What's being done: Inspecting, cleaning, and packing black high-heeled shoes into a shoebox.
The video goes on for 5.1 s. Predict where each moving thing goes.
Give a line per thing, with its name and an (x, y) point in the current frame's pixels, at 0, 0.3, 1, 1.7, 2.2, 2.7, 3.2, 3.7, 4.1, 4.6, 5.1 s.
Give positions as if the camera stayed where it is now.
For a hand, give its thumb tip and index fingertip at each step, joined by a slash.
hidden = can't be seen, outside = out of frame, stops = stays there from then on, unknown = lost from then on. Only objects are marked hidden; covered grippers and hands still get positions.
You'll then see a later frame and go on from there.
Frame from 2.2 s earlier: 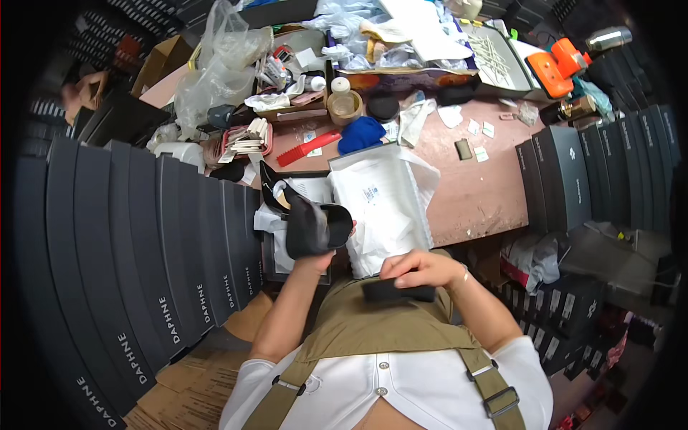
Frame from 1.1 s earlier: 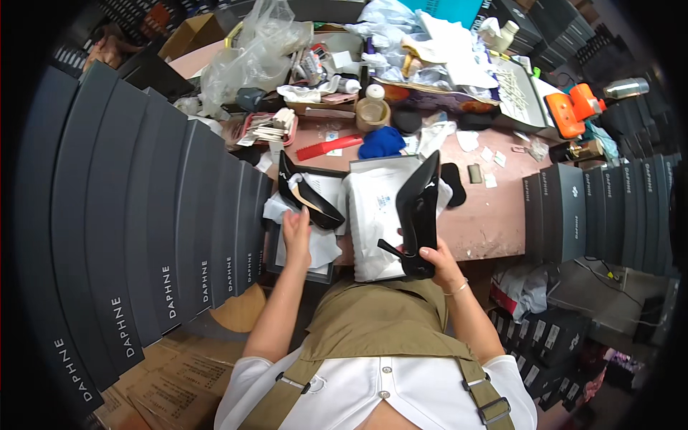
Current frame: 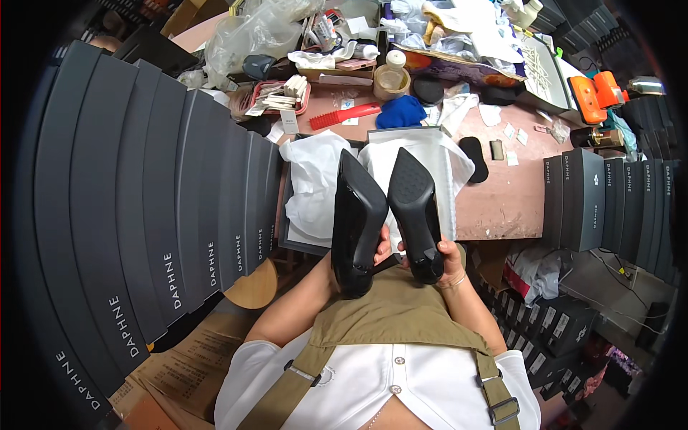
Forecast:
black patent high-heeled shoe: (416, 215) (418, 216) (409, 224) (429, 204) stops
black patent high-heeled shoe: (356, 224) (354, 227) (351, 235) (386, 222) (384, 234) (375, 244) (371, 235) (414, 217) (413, 215) (413, 223) (377, 256)
black polishing sponge: (473, 159) (473, 159) (473, 159) (473, 151) (417, 226) (389, 262) (447, 255) hidden hidden hidden (446, 279)
left hand: (366, 228)/(384, 237) (364, 235)/(374, 246) (362, 242)/(370, 253) (377, 224)/(398, 225) (382, 229)/(398, 235) (381, 258)/(392, 253) (370, 230)/(385, 229) (406, 288)/(385, 224) (413, 291)/(395, 228) (357, 223)/(336, 177) (358, 204)/(363, 204)
right hand: (441, 244)/(405, 229) (443, 247)/(424, 235) (431, 257)/(419, 238) (470, 160)/(477, 150) (417, 255)/(417, 225) (388, 282)/(385, 271) (446, 258)/(442, 244) (415, 237)/(406, 218) (414, 233)/(401, 214) (413, 241)/(398, 220) (447, 286)/(442, 267)

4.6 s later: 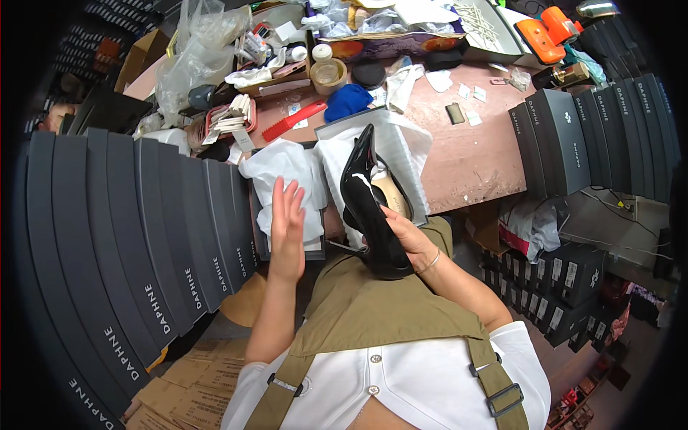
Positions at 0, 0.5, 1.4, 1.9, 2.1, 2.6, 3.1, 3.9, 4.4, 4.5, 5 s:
black patent high-heeled shoe: (391, 195) (391, 195) (391, 195) (391, 195) (379, 184) (385, 190) (361, 202) (338, 202) (361, 215) (364, 220) (378, 222)
black patent high-heeled shoe: (372, 207) (349, 249) (344, 236) (312, 224) (283, 196) (279, 185) stops
black polishing sponge: hidden (408, 258) (386, 251) (345, 253) (394, 222) (460, 219) (429, 228) (410, 225) (368, 247) (368, 227) (440, 139)
left hand: (308, 222)/(287, 182) (315, 202)/(326, 201) (296, 203)/(325, 173) (308, 230)/(282, 199) (272, 190)/(255, 177) (325, 164)/(353, 162) (312, 178)/(332, 176) (335, 198)/(353, 209) (364, 217)/(372, 214) (365, 222)/(373, 216) (378, 224)/(383, 230)
right hand: (377, 225)/(359, 209) (420, 263)/(412, 245) (388, 261)/(385, 238) (343, 270)/(341, 240) (394, 234)/(392, 208) (444, 225)/(442, 203) (414, 237)/(410, 215) (414, 235)/(416, 207) (372, 258)/(369, 248) (373, 242)/(373, 231) (436, 146)/(441, 138)

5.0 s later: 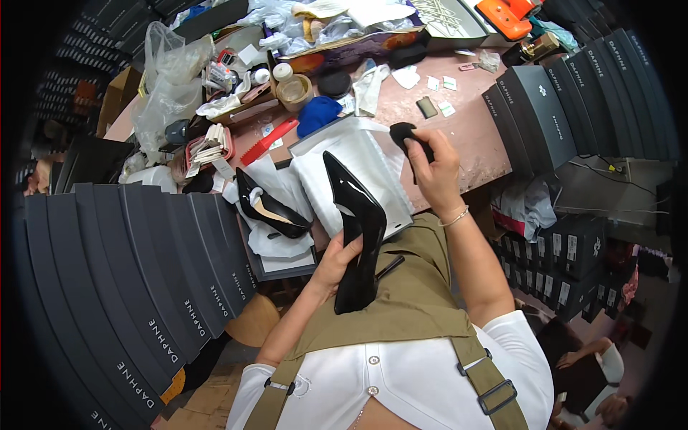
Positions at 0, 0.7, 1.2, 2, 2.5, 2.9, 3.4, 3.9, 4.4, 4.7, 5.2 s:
black patent high-heeled shoe: (359, 231) (325, 214) (335, 201) (458, 159) (410, 167) (372, 183) (360, 184) (374, 203) (381, 224) (362, 236) (384, 221)
black polishing sponge: (410, 140) (401, 109) stops
white fabric shoe bag: (371, 177) (371, 177) (363, 183) (352, 191) (337, 195) (294, 172) (289, 170) (311, 164) (288, 167) (290, 168) (354, 162)
left hand: (360, 232)/(368, 237) (329, 205)/(347, 196) (322, 213)/(314, 178) (342, 216)/(341, 201) (287, 156)/(290, 168) (249, 146)/(243, 144) (296, 216)/(289, 201) (296, 199)/(296, 187) (306, 205)/(299, 196) (297, 211)/(294, 202) (350, 213)/(357, 196)
right hand: (406, 147)/(410, 138) (392, 143)/(389, 131) (354, 229)/(349, 192) (480, 206)/(460, 185) (473, 229)/(426, 197) (425, 224)/(392, 202) (410, 189)/(368, 187) (438, 225)/(389, 210) (411, 246)/(393, 229) (411, 248)/(384, 234) (393, 215)/(381, 204)

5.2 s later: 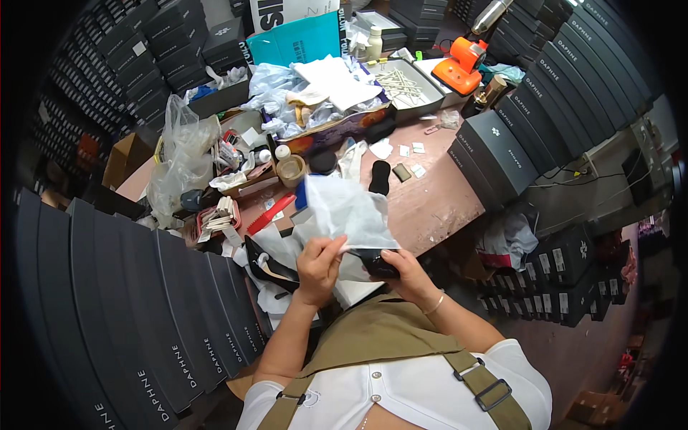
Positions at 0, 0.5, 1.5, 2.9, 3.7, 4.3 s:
black patent high-heeled shoe: (270, 267) (270, 267) (343, 240) (361, 266) hidden hidden
white fabric shoe bag: (344, 217) (397, 221) (433, 204) stops
white fabric shoe bag: (275, 285) (275, 285) (273, 274) (289, 243) (316, 252) (358, 214)
left hand: (346, 256)/(349, 240) (425, 281)/(432, 267) (253, 260)/(238, 251) (331, 278)/(342, 251) (315, 284)/(315, 267) (313, 272)/(286, 261)
right hand: (381, 255)/(370, 249) (397, 244)/(399, 230) (373, 266)/(363, 251) (374, 248)/(353, 247) (320, 292)/(306, 276) (379, 242)/(372, 229)

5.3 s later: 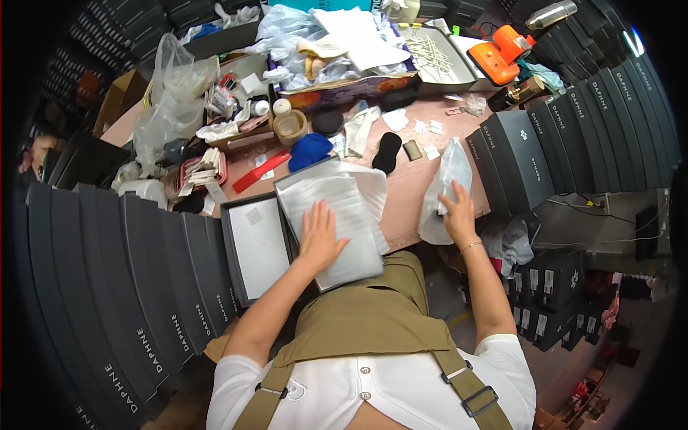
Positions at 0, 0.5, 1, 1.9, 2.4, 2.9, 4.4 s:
white fabric shoe bag: (446, 193) (438, 190) (323, 233) (315, 206) hidden hidden hidden
dark grey shoebox lid: (259, 249) (259, 249) (259, 249) (259, 249) (255, 250) (229, 247) hidden
white foam packing sheet: (342, 224) (341, 225) (350, 195) (354, 210) (315, 230) (320, 228) hidden
left hand: (341, 240)/(326, 213) (351, 198)/(365, 196) (295, 226)/(283, 193) (339, 214)/(320, 207) (290, 271)/(283, 267) (248, 289)/(248, 274) (385, 297)/(386, 265)
right hand: (448, 209)/(441, 193) (448, 201)/(435, 186) (368, 273)/(361, 231) (388, 180)/(378, 184) (324, 253)/(315, 226) (321, 254)/(299, 220) (456, 147)/(454, 102)

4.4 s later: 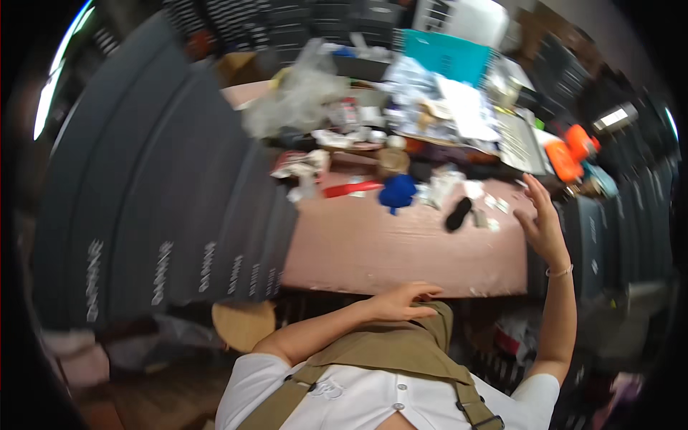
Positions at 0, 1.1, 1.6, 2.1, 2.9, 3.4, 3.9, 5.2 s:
dark grey shoebox lid: hidden (403, 242) (389, 247) (331, 255) stops
shoe in white fabric bag: hidden hidden hidden hidden (407, 226) (485, 242) stops
left hand: (433, 317)/(441, 293) (373, 271)/(364, 258) (350, 252)/(342, 241) (366, 265)/(361, 250) (410, 313)/(412, 286) (405, 294)/(408, 283) (350, 290)/(335, 265) (378, 257)/(367, 242)
right hand: (522, 214)/(529, 180) (429, 266)/(426, 254) (405, 261)/(409, 263) (425, 284)/(431, 268) (411, 263)/(412, 245) (490, 251)/(495, 234) (354, 298)/(350, 265) (426, 262)/(433, 246)

